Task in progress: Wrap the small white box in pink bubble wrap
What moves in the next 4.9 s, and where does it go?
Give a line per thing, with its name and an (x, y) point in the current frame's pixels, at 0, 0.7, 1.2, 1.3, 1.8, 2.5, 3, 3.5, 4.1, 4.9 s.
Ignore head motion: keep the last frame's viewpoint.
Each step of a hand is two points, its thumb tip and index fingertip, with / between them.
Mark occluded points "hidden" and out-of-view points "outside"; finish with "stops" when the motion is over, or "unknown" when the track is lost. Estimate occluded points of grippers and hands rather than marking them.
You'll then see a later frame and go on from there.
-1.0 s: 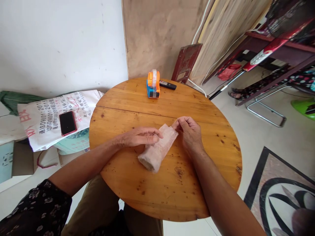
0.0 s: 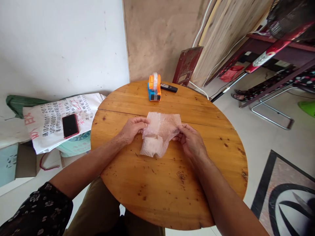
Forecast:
small white box with red logo: (153, 145) (153, 145) (153, 146) (153, 145) (158, 142) (158, 142) (158, 142) (158, 142) (156, 140) (208, 149)
pink bubble wrap sheet: (159, 133) (160, 133) (160, 137) (161, 135) (160, 132) (159, 139) (155, 142) (156, 142) (153, 143) (157, 141)
left hand: (148, 126)/(149, 124) (153, 128)/(152, 125) (153, 132)/(154, 124) (150, 128)/(150, 127) (139, 115)/(138, 110) (139, 155)/(149, 143) (156, 143)/(162, 117) (158, 156)/(162, 131) (159, 156)/(166, 129) (156, 155)/(163, 124)
right hand: (177, 125)/(179, 129) (167, 130)/(168, 131) (169, 127)/(165, 125) (171, 126)/(168, 125) (180, 125)/(181, 128) (182, 127)/(182, 123) (182, 128)/(184, 123) (190, 126)/(188, 128) (154, 142)/(155, 130) (210, 155)/(215, 145)

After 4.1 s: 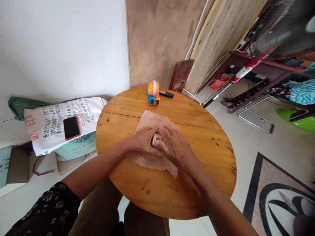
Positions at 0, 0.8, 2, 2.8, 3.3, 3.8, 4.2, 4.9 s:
small white box with red logo: (157, 140) (202, 147) (202, 146) (202, 146) (202, 146) (202, 146) (181, 135) (158, 139)
left hand: (160, 154)/(165, 130) (157, 154)/(163, 126) (150, 144)/(156, 128) (153, 146)/(156, 127) (153, 147)/(156, 126) (154, 147)/(156, 126) (153, 145)/(157, 125) (145, 134)/(155, 120)
right hand: (156, 141)/(156, 131) (204, 152)/(207, 144) (168, 139)/(166, 132) unknown

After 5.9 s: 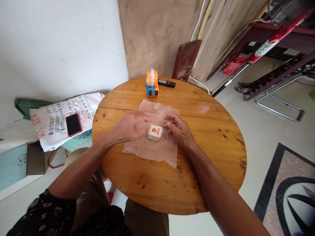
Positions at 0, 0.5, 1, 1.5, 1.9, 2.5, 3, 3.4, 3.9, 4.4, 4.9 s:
small white box with red logo: (155, 132) (155, 132) (156, 131) (159, 132) (159, 133) (157, 134) (155, 133) (154, 135) (156, 135) (159, 135) (161, 135)
pink bubble wrap sheet: (154, 134) (153, 134) (155, 131) (158, 125) (160, 129) (162, 127) (159, 123) (156, 123) (160, 120) (167, 121) (168, 128)
left hand: (146, 130)/(152, 123) (141, 152)/(144, 153) (145, 143)/(147, 144) (154, 130)/(153, 128) (156, 131)/(153, 130) (157, 131)/(155, 129) (143, 127)/(143, 125) (139, 130)/(134, 121) (146, 127)/(141, 126) (156, 130)/(155, 130) (156, 134)/(157, 135)
right hand: (166, 123)/(164, 117) (156, 138)/(153, 126) (160, 134)/(157, 124) (164, 132)/(167, 131) (166, 132)/(172, 136) (164, 133)/(161, 131) (159, 136)/(154, 132) (156, 137)/(151, 129) (155, 136)/(152, 133) (156, 137)/(155, 117) (173, 129)/(169, 116)

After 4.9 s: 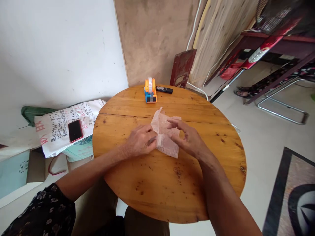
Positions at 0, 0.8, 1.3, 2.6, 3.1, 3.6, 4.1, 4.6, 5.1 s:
pink bubble wrap sheet: (165, 133) (165, 133) (161, 130) (158, 126) (158, 130) (157, 129) (158, 130) (158, 129) (158, 134)
left hand: (154, 140)/(155, 140) (154, 140)/(157, 139) (155, 140)/(157, 139) (158, 138)/(155, 130) (156, 140)/(156, 132) (157, 140)/(160, 137) (156, 140)/(160, 137) (155, 140)/(159, 137) (154, 139)/(153, 125)
right hand: (170, 135)/(166, 122) (172, 142)/(177, 148) (166, 138)/(170, 142) (159, 143)/(154, 126) (163, 135)/(160, 134) (164, 133)/(160, 133) (159, 122)/(162, 123) (158, 121)/(160, 119) (155, 133)/(159, 134)

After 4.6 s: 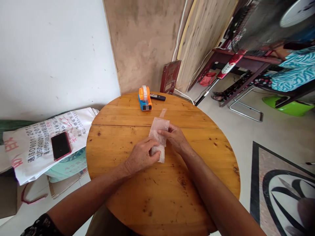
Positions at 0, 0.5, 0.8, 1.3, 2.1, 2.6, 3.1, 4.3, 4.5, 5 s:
small white box with red logo: (157, 152) (156, 150) (158, 152) (158, 159) (158, 153) (159, 151) (160, 158) (158, 155) stops
pink bubble wrap sheet: (158, 139) (160, 145) (158, 152) (158, 158) (158, 151) (159, 149) (160, 156) (156, 156) stops
left hand: (157, 151)/(160, 147) (155, 150)/(153, 135) (161, 153)/(154, 147) (153, 158)/(151, 154) (157, 156)/(156, 149) (159, 151)/(158, 143) (160, 158)/(162, 147) (156, 148)/(157, 150) stops
right hand: (158, 131)/(159, 128) (159, 145)/(161, 145) (160, 152)/(159, 152) (160, 166)/(156, 157) (159, 149)/(155, 146) (157, 156)/(158, 143) (165, 145)/(162, 145) (161, 146)/(160, 148) (160, 147)/(157, 148) (159, 151)/(155, 149)

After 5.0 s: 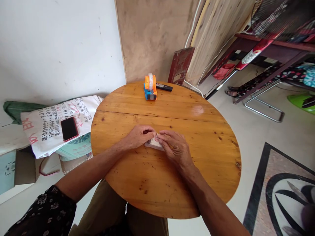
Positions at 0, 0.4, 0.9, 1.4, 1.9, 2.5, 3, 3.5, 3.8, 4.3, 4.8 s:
small white box with red logo: (157, 142) (157, 142) (158, 140) (158, 140) (157, 140) (157, 141) (160, 145) (162, 146) (162, 147) (162, 146) (156, 156)
pink bubble wrap sheet: (155, 143) (156, 143) (156, 141) (157, 140) (156, 140) (157, 141) (159, 144) (163, 145) stops
left hand: (157, 134)/(156, 138) (156, 134)/(156, 137) (156, 134)/(156, 136) (150, 127)/(151, 127) (153, 131)/(152, 128) (155, 137)/(156, 131) (155, 141)/(157, 133) (158, 153)/(165, 126) (157, 152)/(164, 140) (157, 152)/(161, 128) (160, 143)/(162, 135)
right hand: (160, 139)/(156, 137) (165, 141)/(161, 137) (162, 147)/(160, 128) (166, 143)/(166, 133) (163, 145)/(164, 140) (162, 143)/(161, 141) (171, 135)/(169, 138) (186, 128)/(181, 130) (188, 126)/(182, 128) (176, 130)/(179, 127) (174, 127)/(178, 121)

